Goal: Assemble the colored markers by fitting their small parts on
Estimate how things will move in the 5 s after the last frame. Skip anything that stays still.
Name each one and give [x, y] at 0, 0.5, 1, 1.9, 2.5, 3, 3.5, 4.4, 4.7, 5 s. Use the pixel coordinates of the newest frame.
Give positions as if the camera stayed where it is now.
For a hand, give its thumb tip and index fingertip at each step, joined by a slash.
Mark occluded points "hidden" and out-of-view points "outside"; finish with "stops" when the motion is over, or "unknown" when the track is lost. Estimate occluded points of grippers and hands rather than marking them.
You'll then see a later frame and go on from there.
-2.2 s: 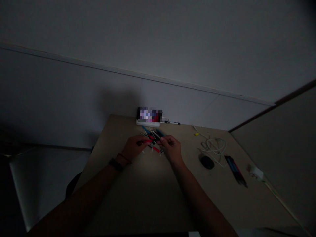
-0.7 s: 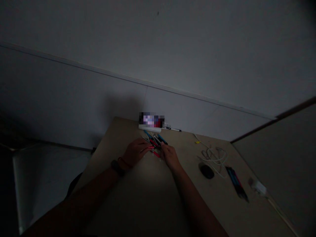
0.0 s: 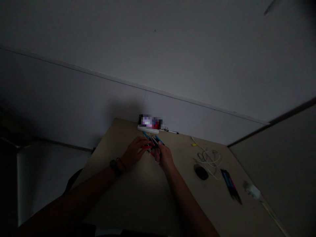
red pen with black grip: [151, 147] [153, 148] [174, 139] [171, 138] stops
red pen barrel: [153, 154] [153, 154] [153, 154] [153, 154] [153, 154] [146, 144] [143, 141] [141, 134] stops
left hand: [147, 148]/[151, 144] [143, 146]/[147, 140] [142, 144]/[145, 143] [145, 148]/[148, 150] [146, 152]/[149, 152] [145, 143]/[147, 143] [143, 142]/[146, 141] [140, 137]/[140, 138] [140, 137]/[140, 136] [141, 138]/[142, 134]
right hand: [161, 142]/[160, 155] [157, 144]/[157, 155] [185, 139]/[183, 147] [166, 143]/[168, 139] [165, 143]/[164, 145] [165, 143]/[163, 145] [165, 143]/[163, 145] [154, 148]/[154, 150] [159, 145]/[158, 146] [161, 145]/[160, 145]

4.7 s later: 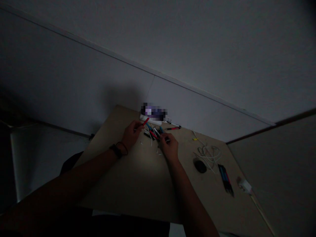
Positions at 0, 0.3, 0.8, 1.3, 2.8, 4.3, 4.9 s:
right hand: [161, 136]/[160, 137] [163, 136]/[162, 136] [166, 136]/[164, 135] [163, 137]/[160, 136] [151, 141]/[150, 134] [150, 141]/[148, 134] [151, 141]/[147, 137]

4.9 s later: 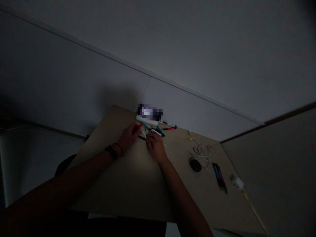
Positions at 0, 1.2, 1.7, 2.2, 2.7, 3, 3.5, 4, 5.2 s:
red pen barrel: [139, 127] [138, 129] [140, 138] [136, 132] [136, 131] [136, 131] [136, 131] [134, 129] [134, 128]
left hand: [140, 131]/[140, 131] [138, 133]/[138, 134] [144, 139]/[146, 138] [143, 133]/[142, 133] [142, 132]/[141, 133] [142, 132]/[141, 133] [142, 131]/[141, 132] [141, 129]/[140, 130] [141, 129]/[140, 129]
right hand: [147, 141]/[144, 137] [150, 138]/[148, 139] [148, 139]/[147, 139] [146, 140]/[147, 142] [147, 143]/[147, 145] [149, 144]/[148, 146] [148, 145]/[148, 146] [151, 140]/[150, 141] [158, 134]/[155, 134]

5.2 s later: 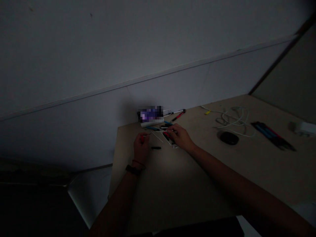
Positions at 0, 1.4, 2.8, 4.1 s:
left hand: [149, 135]/[148, 136] [152, 136]/[151, 137] [155, 138]/[154, 139] [142, 134]/[144, 133]
right hand: [168, 131]/[166, 132] [166, 133]/[165, 134] [160, 141]/[159, 141] [168, 129]/[165, 130]

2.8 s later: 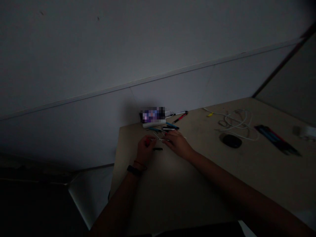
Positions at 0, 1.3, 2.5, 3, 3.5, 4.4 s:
red pen barrel: [147, 142] [141, 139] [149, 144] [153, 146] [156, 149] [155, 145]
white ink refill: [162, 140] [166, 133] [167, 130] [162, 132] [161, 141] [160, 146]
left hand: [157, 139]/[156, 140] [144, 134]/[146, 133] [150, 144]/[150, 145] [159, 143]/[159, 145] [160, 145]/[161, 144] [156, 145]/[159, 145]
right hand: [162, 142]/[161, 142] [170, 130]/[168, 131] [170, 131]/[167, 127] [168, 138]/[170, 140] [158, 141]/[165, 149] [160, 145]/[158, 148]

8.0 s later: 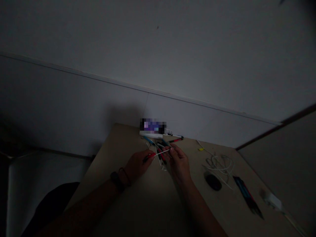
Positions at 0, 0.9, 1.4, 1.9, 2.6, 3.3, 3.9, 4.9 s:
red pen barrel: [149, 157] [150, 157] [150, 156] [150, 157] [150, 157] [143, 148] [140, 147] [143, 148]
black pen grip sleeve: [147, 162] [147, 162] [147, 162] [147, 162] [147, 162] [147, 162] [146, 162] [159, 155]
left hand: [154, 158]/[155, 158] [154, 158]/[155, 158] [155, 158]/[156, 159] [154, 159]/[157, 159] [154, 159]/[157, 158] [146, 148]/[147, 148] [141, 144]/[144, 146] [146, 147]/[147, 150]
right hand: [170, 148]/[170, 146] [165, 150]/[164, 148] [161, 152]/[160, 149] [160, 153]/[160, 150] [160, 153]/[158, 151] [150, 160]/[148, 161] [148, 165]/[145, 164] [161, 153]/[157, 151]

